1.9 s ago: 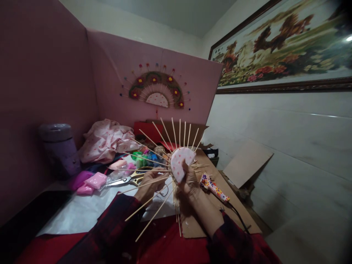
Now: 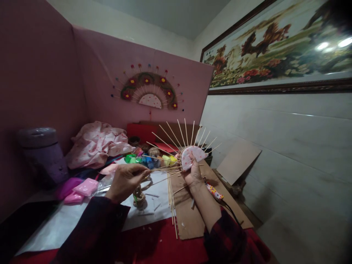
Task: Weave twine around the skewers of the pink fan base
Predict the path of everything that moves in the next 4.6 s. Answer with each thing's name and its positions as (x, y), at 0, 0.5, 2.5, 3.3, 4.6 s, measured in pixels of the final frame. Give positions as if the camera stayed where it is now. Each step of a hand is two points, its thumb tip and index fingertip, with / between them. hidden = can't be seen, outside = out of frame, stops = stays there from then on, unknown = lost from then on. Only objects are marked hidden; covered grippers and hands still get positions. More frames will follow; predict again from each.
pink semicircular fan base with skewers: (192, 157) (196, 156) (182, 161) (181, 161) (184, 158)
bundle of jute twine: (140, 197) (139, 202) (165, 194) (165, 194) (145, 196)
left hand: (151, 172)/(150, 174) (160, 183)/(162, 180) (164, 177)/(166, 178) (162, 176)/(165, 181) (154, 173)/(153, 174)
right hand: (189, 154)/(186, 151) (196, 152)/(189, 149) (182, 159)/(173, 161) (179, 160)/(175, 164) (169, 165)/(171, 167)

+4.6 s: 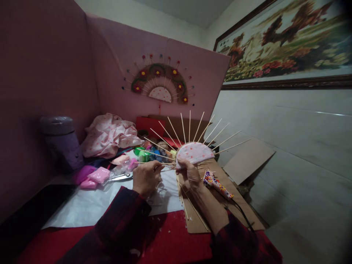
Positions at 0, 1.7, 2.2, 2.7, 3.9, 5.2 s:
pink semicircular fan base with skewers: (194, 153) hidden (182, 157) (187, 156) (185, 157) (189, 156)
left hand: (163, 166)/(162, 167) (157, 163)/(159, 154) (170, 168)/(170, 166) (173, 170)/(173, 169) (172, 168)/(168, 174) (142, 151)/(143, 151)

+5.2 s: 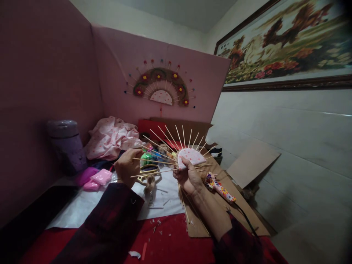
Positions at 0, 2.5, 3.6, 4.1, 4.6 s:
pink semicircular fan base with skewers: (190, 158) hidden (182, 160) (179, 164) (184, 158)
bundle of jute twine: (150, 188) (150, 189) (143, 181) hidden hidden
left hand: (144, 153)/(145, 153) (142, 152)/(144, 154) (130, 146)/(129, 149) unknown

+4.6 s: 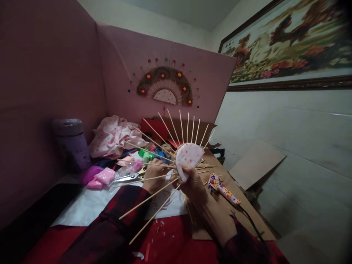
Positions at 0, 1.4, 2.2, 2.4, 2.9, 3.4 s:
pink semicircular fan base with skewers: (188, 158) (182, 161) (181, 162) (182, 162) (190, 160) (190, 160)
left hand: (169, 170)/(170, 171) (164, 162)/(163, 163) (134, 147)/(134, 146) (132, 145)/(133, 145) (139, 153)/(140, 154) (135, 155)/(135, 155)
right hand: (181, 166)/(178, 166) (180, 171)/(170, 172) (183, 163)/(176, 162) (183, 162)/(176, 163) (194, 158)/(188, 162) (193, 171)/(195, 176)

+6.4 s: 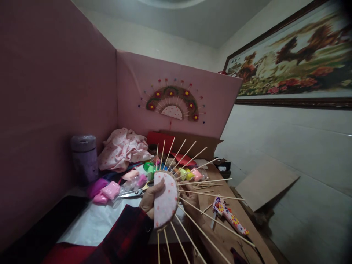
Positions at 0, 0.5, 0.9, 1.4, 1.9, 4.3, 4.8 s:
pink semicircular fan base with skewers: (165, 198) (163, 193) (161, 185) (154, 183) (153, 182) (148, 173) (150, 174)
bundle of jute twine: hidden hidden hidden (168, 201) (185, 204) hidden hidden
left hand: (165, 180)/(172, 181) (163, 178)/(167, 179) (163, 176)/(165, 176) (157, 176)/(160, 172) (155, 175)/(158, 171) (150, 169)/(153, 164) (151, 173)/(156, 163)

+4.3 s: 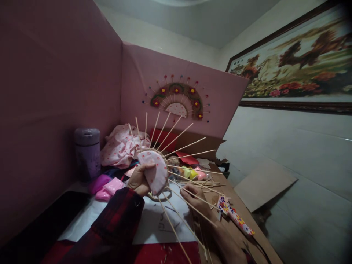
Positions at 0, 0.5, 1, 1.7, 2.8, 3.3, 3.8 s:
pink semicircular fan base with skewers: (154, 169) (156, 171) (155, 170) (151, 166) (147, 164) (155, 168) (156, 170)

